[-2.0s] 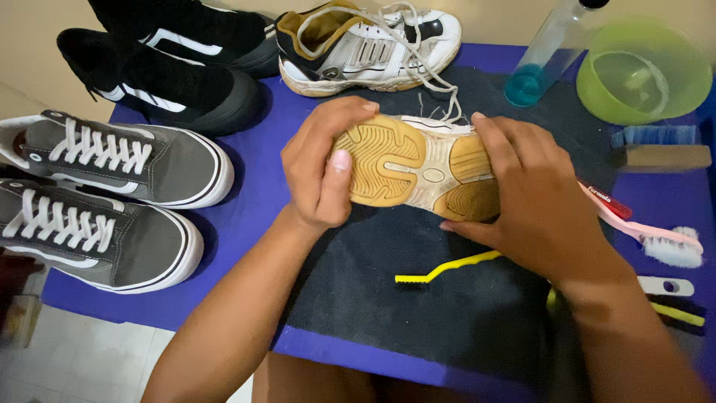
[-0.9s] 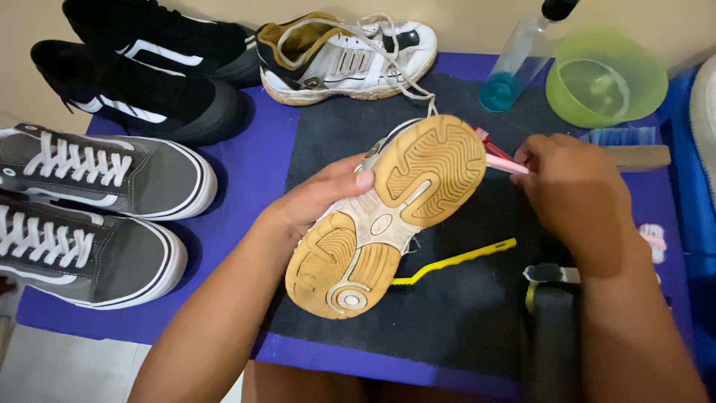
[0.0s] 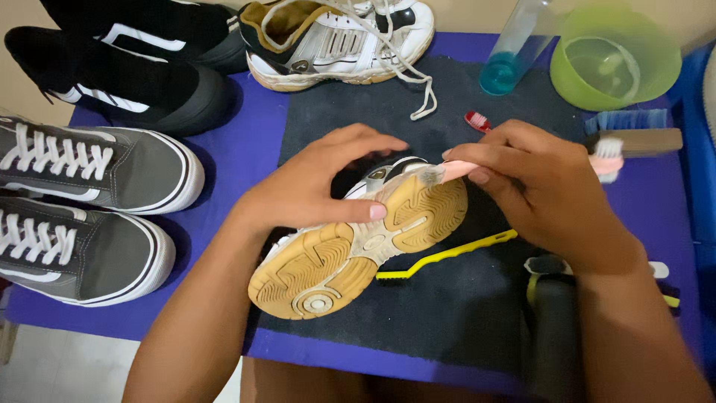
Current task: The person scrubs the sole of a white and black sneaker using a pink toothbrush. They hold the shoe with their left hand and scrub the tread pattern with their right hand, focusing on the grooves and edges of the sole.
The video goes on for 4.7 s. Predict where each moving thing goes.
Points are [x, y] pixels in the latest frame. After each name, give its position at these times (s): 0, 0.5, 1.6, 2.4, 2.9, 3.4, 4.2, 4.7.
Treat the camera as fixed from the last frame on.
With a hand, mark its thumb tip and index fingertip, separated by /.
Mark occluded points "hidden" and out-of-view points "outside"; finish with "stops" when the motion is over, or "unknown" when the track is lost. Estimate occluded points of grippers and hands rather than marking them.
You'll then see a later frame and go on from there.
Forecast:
white and black sneaker with tan sole: [356, 235] [357, 235] [352, 230] [352, 226] [355, 229] [354, 230] [348, 221] [352, 224]
pink double-ended brush: [520, 168] [510, 171] [497, 159] [497, 166] [506, 169] [500, 170] stops
left hand: [386, 213]/[407, 146] [376, 200]/[414, 161] [367, 185]/[405, 155] [367, 184]/[410, 152] [370, 186]/[412, 155] [370, 186]/[410, 154] [361, 174]/[396, 149] [361, 177]/[393, 149]
right hand: [473, 167]/[449, 162] [459, 171]/[432, 154] [444, 159]/[432, 139] [441, 174]/[429, 151] [452, 175]/[445, 150] [443, 179]/[432, 162] [432, 166]/[425, 140] [440, 155]/[426, 140]

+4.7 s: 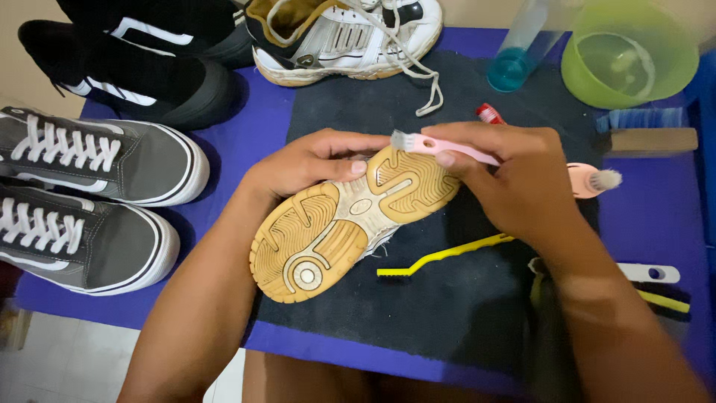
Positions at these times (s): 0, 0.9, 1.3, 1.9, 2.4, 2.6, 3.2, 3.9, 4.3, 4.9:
pink double-ended brush: [503, 161] [499, 170] [507, 165] [530, 169] [524, 159] [521, 158] [512, 154] [511, 151] [514, 164] [516, 167]
right hand: [443, 150]/[429, 135] [431, 153]/[428, 131] [446, 155]/[437, 127] [452, 143]/[450, 112] [469, 139]/[455, 127] [463, 139]/[449, 129] [450, 139]/[441, 125] [455, 154]/[451, 143] [446, 157]/[443, 140] [447, 151]/[441, 135]

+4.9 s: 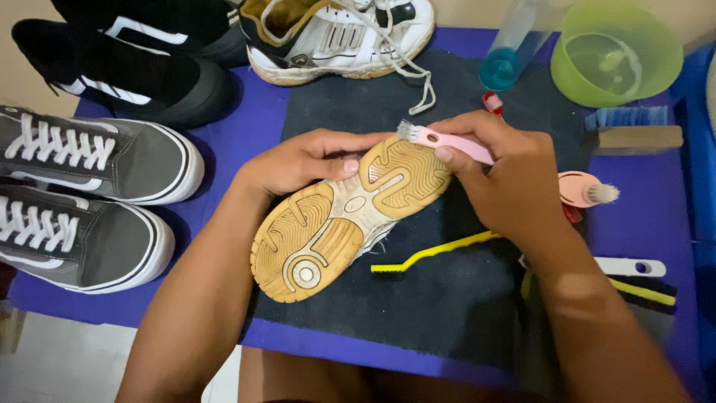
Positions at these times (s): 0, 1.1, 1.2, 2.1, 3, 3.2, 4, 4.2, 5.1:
pink double-ended brush: [506, 163] [504, 165] [507, 167] [506, 152] [570, 174] [570, 174] [493, 194] [494, 156] [447, 119]
left hand: [359, 172]/[394, 140] [358, 172]/[397, 139] [359, 171]/[397, 139] [357, 171]/[401, 139] [373, 183]/[411, 145] [372, 184]/[408, 147] [364, 179]/[407, 147] [360, 173]/[402, 144] [352, 168]/[385, 141]
right hand: [439, 148]/[433, 133] [439, 140]/[437, 125] [443, 144]/[437, 129] [449, 131]/[443, 123] [444, 172]/[452, 144] [441, 162]/[449, 129] [420, 185]/[409, 166] [403, 170]/[391, 163] [378, 153]/[362, 156]

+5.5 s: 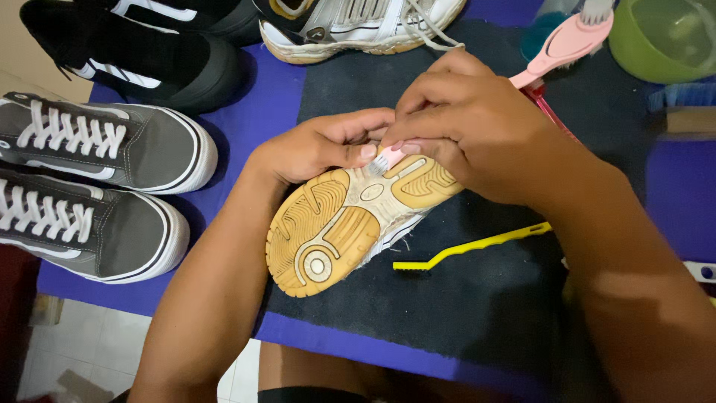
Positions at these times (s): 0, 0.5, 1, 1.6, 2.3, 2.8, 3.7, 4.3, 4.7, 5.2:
white and black sneaker with tan sole: [364, 205] [363, 205] [364, 206] [361, 202] [369, 209] [372, 218] [378, 218] [379, 217] [376, 217] [361, 75]
pink double-ended brush: [492, 93] [497, 88] [499, 85] [518, 83] [565, 138] [562, 145] [569, 146] [568, 165] [547, 165] [672, 120]
left hand: [373, 156]/[411, 129] [376, 156]/[413, 136] [377, 157]/[413, 135] [375, 153]/[414, 124] [381, 160]/[417, 126] [396, 172]/[440, 133] [399, 173]/[437, 132] [399, 174]/[434, 140] [384, 170]/[412, 133] [372, 155]/[293, 116]
right hand: [408, 137]/[385, 140] [411, 143]/[388, 153] [413, 149]/[388, 159] [407, 155]/[388, 164] [454, 124]/[432, 118] [443, 177]/[430, 149] [449, 171]/[447, 151] [442, 191]/[463, 122] [449, 192]/[450, 136] [618, 14]/outside

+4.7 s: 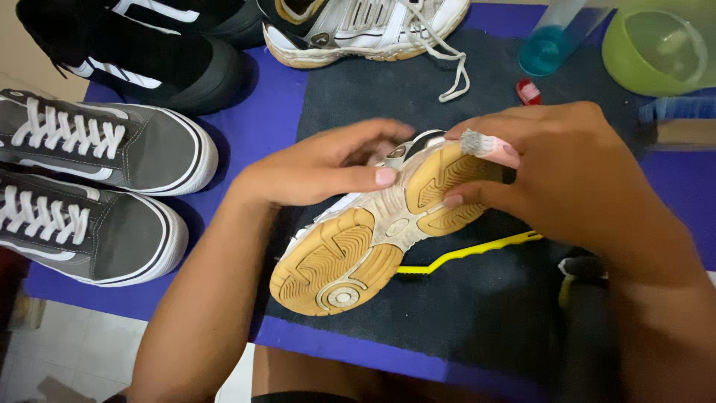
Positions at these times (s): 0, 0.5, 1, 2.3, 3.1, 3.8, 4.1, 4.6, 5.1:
white and black sneaker with tan sole: [380, 222] [382, 84] [356, 111] [388, 208] [389, 208] [395, 207] [391, 201] [387, 203] [388, 213]
pink double-ended brush: [548, 174] [671, 133] [690, 126] [557, 211] [548, 201] [548, 192] [548, 183] [562, 180] [598, 195]
left hand: [391, 176]/[416, 140] [391, 162]/[313, 123] [398, 140]/[412, 105] [404, 148]/[408, 146] [407, 146]/[421, 138] [417, 182]/[427, 113] [391, 165]/[406, 126] [407, 172]/[401, 134] [402, 182]/[417, 143]
right hand: [453, 199]/[454, 144] [621, 33]/[667, 7] [676, 2]/outside [467, 192]/[452, 168] [459, 184]/[468, 162] [465, 170]/[465, 150] [479, 155]/[474, 137] [486, 144]/[481, 128] [513, 142]/[512, 120]

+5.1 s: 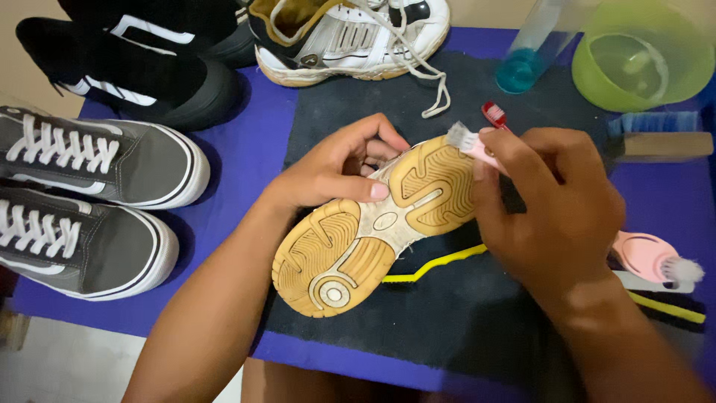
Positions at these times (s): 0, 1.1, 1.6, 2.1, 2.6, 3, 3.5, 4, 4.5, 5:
pink double-ended brush: [568, 204] [591, 207] [606, 199] [611, 202] [561, 190] [555, 190] [556, 183] [560, 171] [573, 194] [573, 194]
left hand: [387, 194]/[401, 157] [391, 191]/[401, 155] [390, 185]/[404, 155] [388, 181]/[404, 153] [379, 173]/[403, 157] stops
right hand: [490, 155]/[487, 135] [504, 147]/[510, 131] [533, 127]/[542, 135] [507, 150]/[515, 146] [490, 152]/[469, 144] [490, 152]/[468, 149] [487, 153]/[466, 152] [486, 156]/[469, 162] [491, 168]/[473, 171] [490, 164]/[470, 164]

